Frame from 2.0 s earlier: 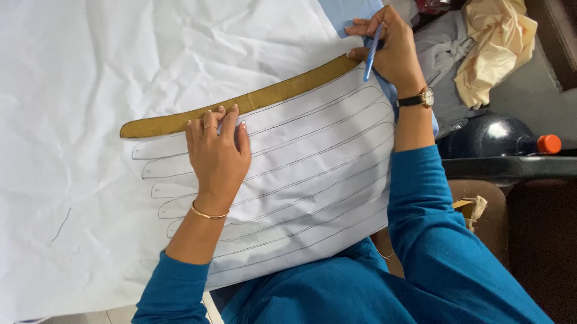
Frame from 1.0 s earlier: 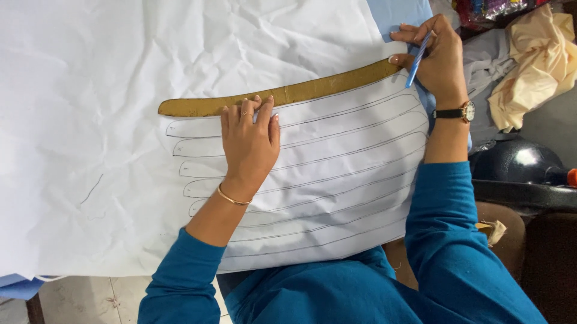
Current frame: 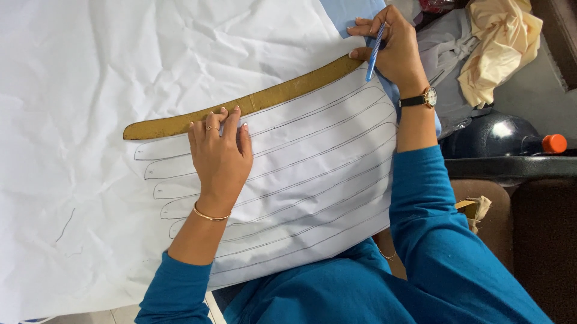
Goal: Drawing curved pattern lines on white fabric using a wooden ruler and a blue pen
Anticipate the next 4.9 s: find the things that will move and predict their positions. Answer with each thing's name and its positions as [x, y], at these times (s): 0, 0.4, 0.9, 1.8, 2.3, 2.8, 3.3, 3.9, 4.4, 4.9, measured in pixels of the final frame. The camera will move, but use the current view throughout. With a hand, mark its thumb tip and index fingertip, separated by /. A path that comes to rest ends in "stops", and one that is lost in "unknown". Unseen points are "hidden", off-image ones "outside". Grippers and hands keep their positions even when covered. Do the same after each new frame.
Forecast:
left hand: [241, 125]/[237, 110] [241, 125]/[237, 110] [271, 135]/[265, 104] [280, 125]/[280, 97] [321, 120]/[309, 86] [319, 121]/[308, 88] [320, 123]/[304, 88] [320, 121]/[309, 87] stops

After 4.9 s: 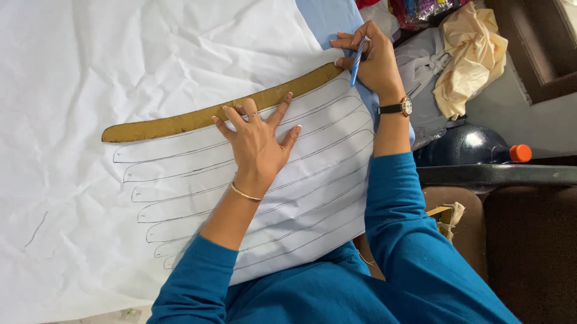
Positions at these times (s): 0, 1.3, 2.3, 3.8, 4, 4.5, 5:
blue ballpoint pen: [357, 61] [372, 27] [344, 25] [366, 78] [395, 42] [363, 30] [344, 25]
right hand: [336, 61]/[356, 47] [343, 44]/[353, 56] [329, 44]/[349, 55] [357, 63]/[340, 60] [372, 32]/[356, 44] [341, 43]/[355, 63] [331, 42]/[352, 59]

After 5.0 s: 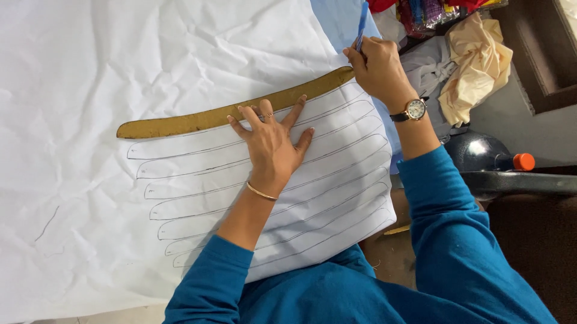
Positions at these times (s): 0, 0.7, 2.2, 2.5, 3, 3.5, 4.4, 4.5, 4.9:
blue ballpoint pen: [361, 32] [310, 51] [372, 46] [368, 46] [345, 41] [288, 54] [252, 60] [242, 60] [230, 64]
left hand: [311, 127]/[303, 94] [309, 126]/[300, 94] [310, 127]/[300, 95] [309, 127]/[300, 95] [308, 128]/[298, 96] [305, 128]/[292, 105] [305, 128]/[288, 107] [305, 129]/[290, 107] [304, 128]/[288, 113]
right hand: [346, 48]/[367, 66] [299, 65]/[320, 78] [353, 55]/[369, 73] [352, 56]/[365, 72] [331, 53]/[347, 65] [274, 77]/[288, 76] [240, 86]/[248, 86] [234, 86]/[242, 86] [217, 90]/[226, 92]

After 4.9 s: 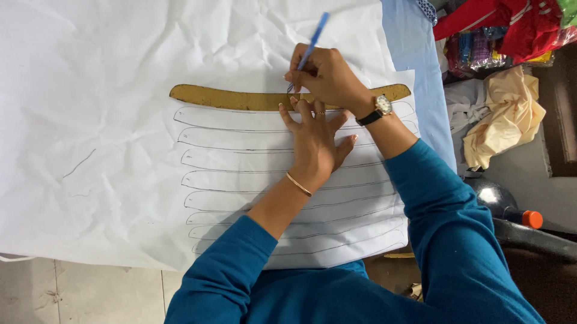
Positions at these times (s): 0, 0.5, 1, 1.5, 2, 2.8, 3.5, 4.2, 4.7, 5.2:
blue ballpoint pen: [307, 52] [339, 56] [298, 46] [366, 97] [366, 104] [368, 104] [368, 103] [316, 50] [293, 63] [233, 69]
left hand: [352, 133]/[339, 115] [353, 134]/[346, 106] [353, 135]/[339, 113] [352, 138]/[348, 106] [353, 135]/[349, 103] [297, 127]/[273, 94] [284, 131]/[260, 101] [282, 130]/[260, 101] stops
right hand: [286, 75]/[294, 78] [313, 78]/[320, 80] [283, 62]/[278, 69] [366, 91]/[364, 93] [371, 105]/[369, 100] [371, 107]/[368, 100] [371, 106]/[368, 102] [308, 59]/[306, 75] [280, 73]/[284, 75] [223, 80]/[229, 81]

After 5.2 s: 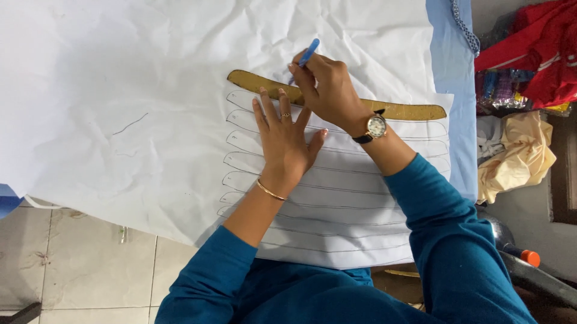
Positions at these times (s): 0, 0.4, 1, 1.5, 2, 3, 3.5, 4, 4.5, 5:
blue ballpoint pen: [304, 60] [309, 58] [292, 53] [262, 43] [237, 46] [241, 46] [274, 53] [343, 71] [282, 51] [244, 48]
right hand: [293, 69]/[296, 71] [296, 64]/[295, 71] [280, 58]/[280, 71] [251, 51]/[251, 58] [226, 56]/[230, 62] [233, 56]/[237, 60] [266, 62]/[268, 63] [331, 79]/[332, 80] [271, 60]/[272, 63] [233, 55]/[235, 64]

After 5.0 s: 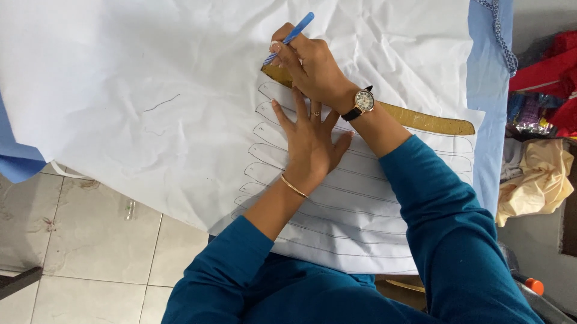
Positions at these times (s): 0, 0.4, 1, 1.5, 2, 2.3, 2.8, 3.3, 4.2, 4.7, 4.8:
blue ballpoint pen: [288, 39] [285, 44] [287, 56] [286, 53] [281, 56] [284, 45] [288, 52] [283, 43] [370, 63] [350, 75] [345, 74]
left hand: [350, 131]/[340, 98] [349, 129]/[340, 99] [349, 129]/[337, 107] [350, 129]/[337, 111] [351, 130]/[335, 111] [349, 130]/[338, 105] [353, 130]/[340, 101] [348, 131]/[339, 103] [352, 133]/[342, 97] [352, 132]/[341, 99] [354, 132]/[340, 105]
right hand: [276, 45]/[276, 54] [273, 50]/[275, 59] [277, 62]/[280, 70] [281, 59]/[282, 67] [275, 63]/[275, 70] [275, 53]/[279, 63] [280, 60]/[284, 69] [272, 50]/[277, 60] [353, 64]/[343, 73] [333, 77]/[332, 74] [330, 78]/[328, 78]

